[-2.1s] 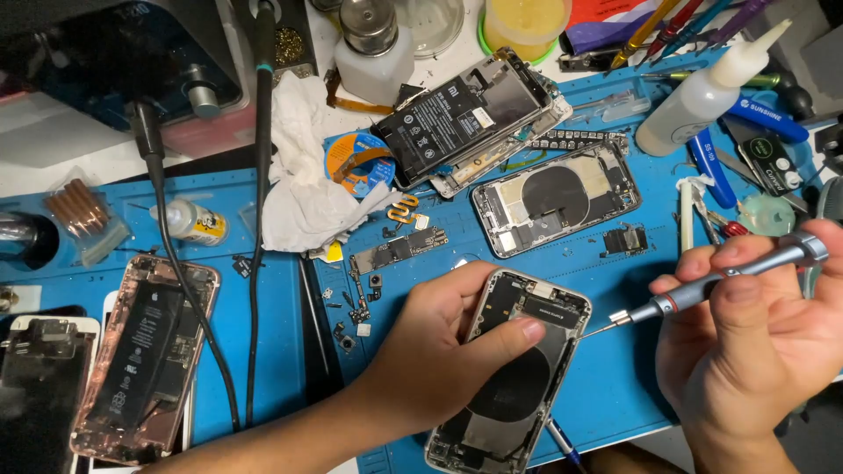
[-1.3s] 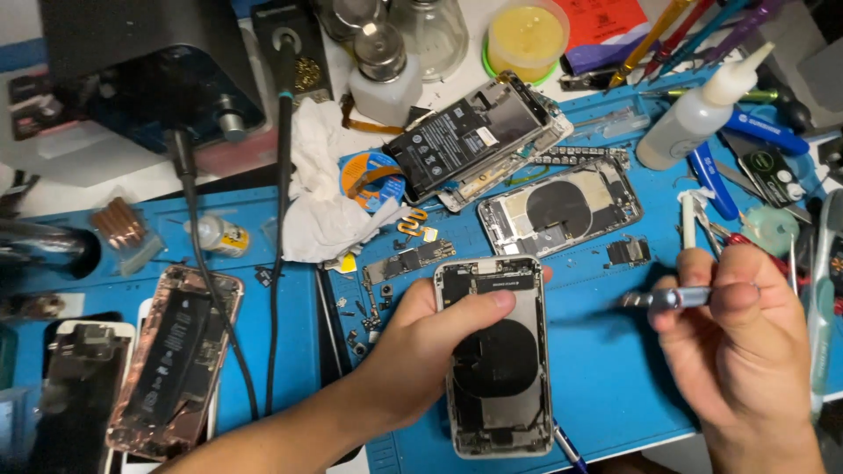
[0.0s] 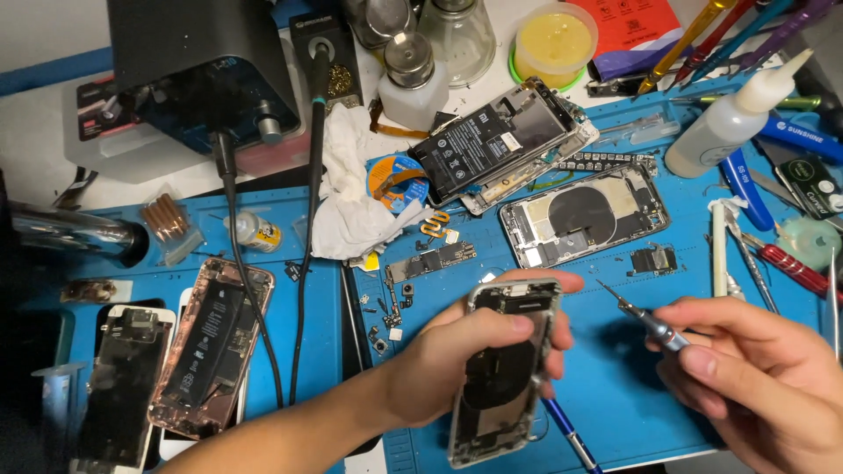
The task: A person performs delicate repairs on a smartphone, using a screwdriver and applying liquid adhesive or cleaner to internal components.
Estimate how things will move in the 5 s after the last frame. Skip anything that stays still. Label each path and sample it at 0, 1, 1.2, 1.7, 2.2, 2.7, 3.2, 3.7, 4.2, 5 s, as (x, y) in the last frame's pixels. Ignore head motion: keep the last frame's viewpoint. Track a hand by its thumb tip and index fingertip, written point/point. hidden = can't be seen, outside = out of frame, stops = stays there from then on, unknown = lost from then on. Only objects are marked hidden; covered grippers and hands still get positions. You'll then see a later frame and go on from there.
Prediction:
silver phone housing with black coil: (502, 373) (479, 389) (480, 390) (483, 390) (481, 387) (479, 389) (480, 391) (479, 394) (479, 394) (451, 425)
gray precision screwdriver: (676, 342) (637, 343) (639, 345) (639, 353) (639, 360) (643, 369) (648, 367) (648, 367) (646, 362) (577, 378)
left hand: (528, 322)/(580, 283) (496, 253)/(541, 317) (497, 254)/(541, 322) (496, 262)/(541, 325) (487, 259)/(528, 321) (502, 258)/(524, 328) (502, 256)/(524, 325) (508, 262)/(525, 330) (509, 263)/(526, 331) (530, 289)/(551, 353)
right hand: (693, 362)/(661, 313) (623, 347)/(598, 326) (623, 349)/(601, 329) (627, 356)/(603, 329) (628, 361)/(601, 333) (615, 371)/(602, 347) (612, 375)/(600, 342) (613, 379)/(598, 346) (615, 367)/(601, 341) (578, 387)/(554, 382)

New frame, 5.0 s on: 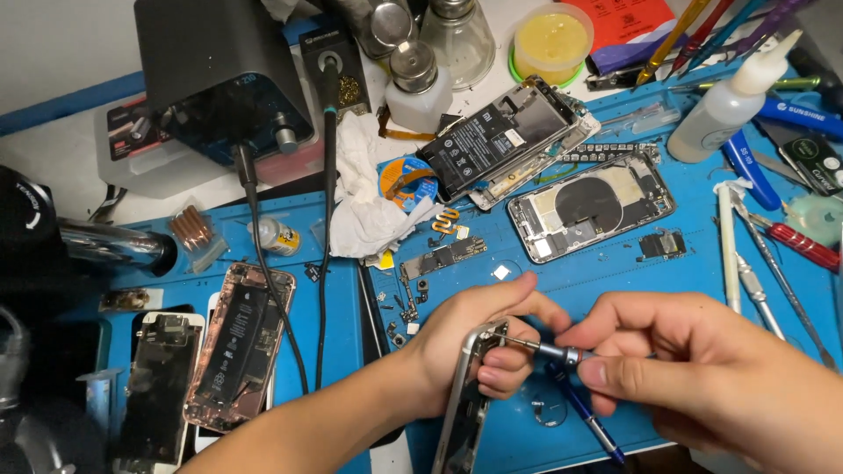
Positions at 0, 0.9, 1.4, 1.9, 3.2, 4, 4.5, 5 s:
silver phone housing with black coil: (466, 408) (449, 412) (447, 412) (450, 408) (458, 407) (449, 410) (452, 409) (455, 403)
gray precision screwdriver: (586, 358) (575, 356) (579, 354) (582, 348) (594, 356) (631, 341) (658, 349) (700, 360)
left hand: (536, 274)/(559, 335) (500, 335)/(505, 332) (499, 339)/(504, 336) (497, 338)/(502, 336) (498, 342)/(499, 337) (533, 332)/(541, 326) (566, 326)/(554, 311) (552, 291)/(526, 305)
right hand: (588, 366)/(564, 364) (558, 352)/(577, 376) (567, 360)/(578, 372) (573, 365)/(574, 369) (585, 376)/(575, 368) (611, 367)/(616, 335) (628, 371)/(629, 330) (665, 380)/(677, 343)

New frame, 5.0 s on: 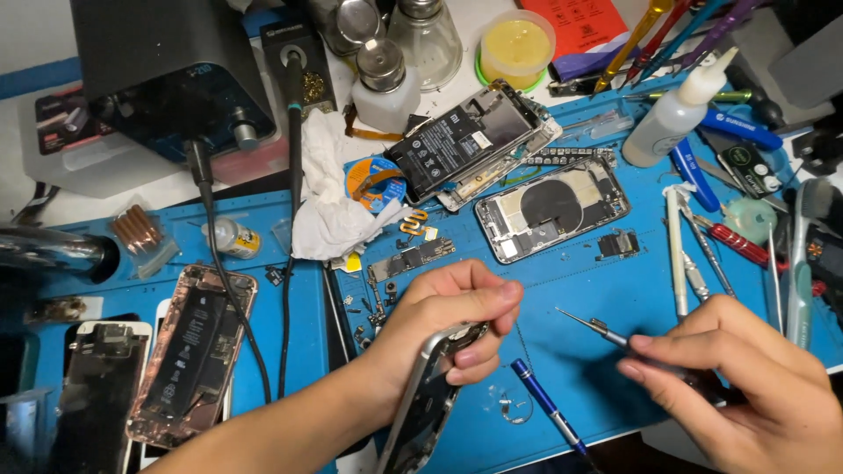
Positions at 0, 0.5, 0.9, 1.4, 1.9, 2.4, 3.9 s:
silver phone housing with black coil: (424, 407) (427, 408) (428, 414) (444, 411) (432, 409) (446, 413) (438, 413)
gray precision screwdriver: (652, 354) (660, 361) (644, 360) (633, 359) (635, 359) (626, 363) (617, 351)
left hand: (518, 292)/(492, 307) (517, 280)/(511, 339) (539, 327)/(543, 325) (529, 315)/(531, 317) (530, 307)/(531, 321) (527, 315)/(525, 326) (531, 323)/(534, 337)
right hand: (621, 375)/(632, 339) (629, 378)/(637, 340) (622, 379)/(621, 343) (616, 373)/(608, 343) (635, 362)/(611, 341) (593, 377)/(598, 346) (619, 354)/(582, 330)

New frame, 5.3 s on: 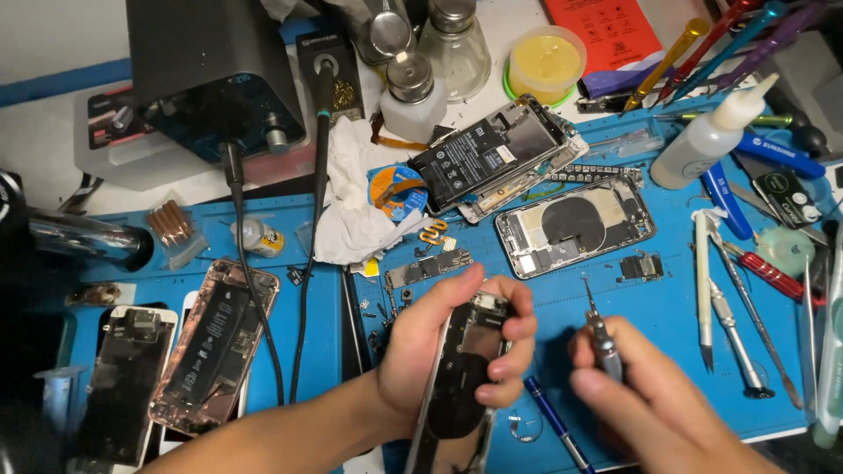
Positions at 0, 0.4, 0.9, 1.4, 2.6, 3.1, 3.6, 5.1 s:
silver phone housing with black coil: (460, 391) (428, 396) (428, 397) (431, 398) (428, 409) (432, 418) (443, 416) (436, 416)
gray precision screwdriver: (607, 355) (622, 372) (610, 373) (607, 372) (588, 373) (590, 381) (588, 374) (579, 357)
left hand: (484, 267)/(525, 312) (500, 265)/(509, 339) (502, 272)/(512, 337) (504, 272)/(512, 338) (503, 298)/(505, 347) (507, 316)/(514, 356) (512, 320)/(514, 354) (499, 313)/(487, 345)
right hand: (572, 372)/(574, 381) (607, 394)/(599, 356) (592, 393)/(583, 350) (593, 392)/(580, 353) (587, 391)/(572, 353) (591, 394)/(583, 367) (592, 393)/(578, 358) (554, 368)/(566, 373)

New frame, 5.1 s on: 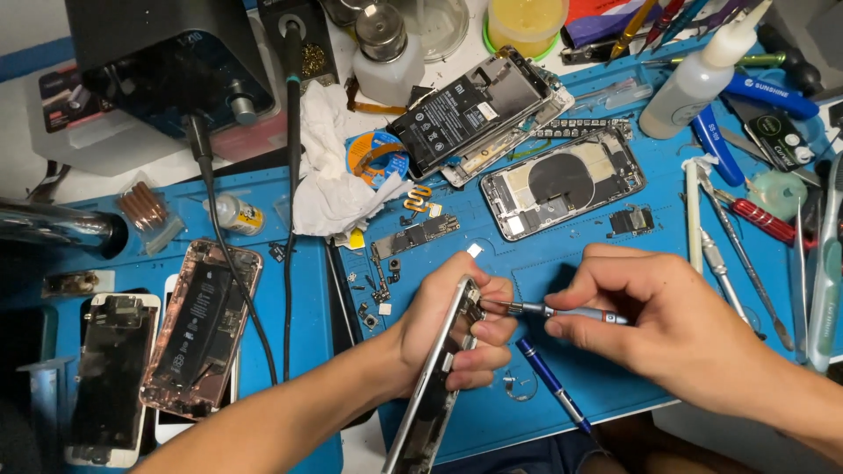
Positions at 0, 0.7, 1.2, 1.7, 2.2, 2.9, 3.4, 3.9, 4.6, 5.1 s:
silver phone housing with black coil: (432, 382) (416, 389) (407, 384) (443, 373) (467, 333) (492, 365) (488, 374) (488, 370) (493, 369) (481, 392)
gray precision screwdriver: (573, 313) (637, 346) (675, 333) (625, 316) (586, 272) stops
white-handled craft knife: (694, 226) (694, 226) (694, 226) (694, 226) (694, 226) (739, 221) (705, 351) (692, 370) (683, 381) (706, 299)
left hand: (491, 277)/(479, 309) (488, 287)/(508, 324) (483, 291)/(508, 321) (482, 323)/(510, 292) (484, 272)/(501, 266) (486, 236)/(563, 285) (489, 247)/(568, 315) (492, 246)/(591, 311) (493, 240)/(598, 311) (545, 277)/(572, 375)
right hand: (548, 328)/(561, 331) (597, 372)/(605, 345) (641, 350)/(640, 315) (619, 338)/(607, 304) (775, 226)/(765, 214) (718, 291)/(734, 227) (623, 343)/(654, 333) (576, 336)/(587, 342) (572, 337)/(578, 343) (600, 331)/(609, 333)

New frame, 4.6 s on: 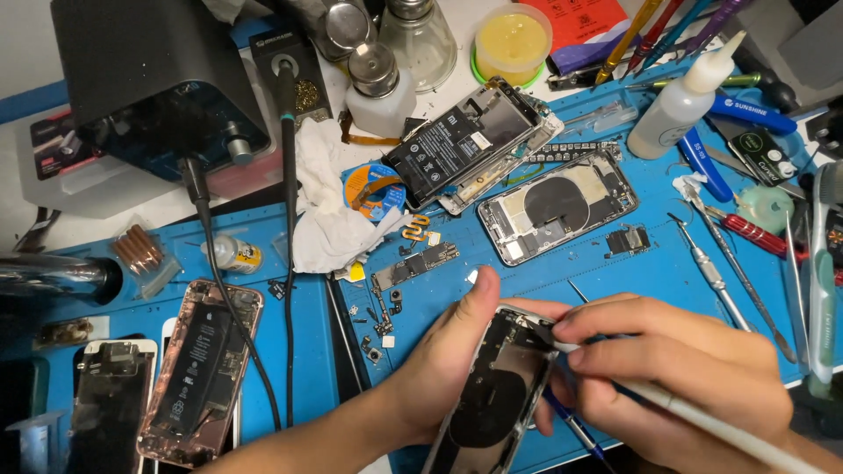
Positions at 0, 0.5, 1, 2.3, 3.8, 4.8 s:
silver phone housing with black coil: (494, 399) (483, 424) (485, 410) (479, 423) (475, 415) (473, 377)
white-handled craft knife: (685, 409) (700, 320) (714, 381) (709, 376) (682, 353) (707, 121)
left hand: (486, 267)/(595, 333) (541, 302)/(573, 401) (522, 289)/(558, 371) (536, 302)/(573, 420) (524, 294)/(568, 404) (486, 250)/(572, 303)
right hand: (571, 366)/(577, 371) (598, 355)/(607, 358) (576, 359)/(592, 368) (592, 376)/(614, 379) (600, 375)/(603, 361) (637, 133)/(729, 89)

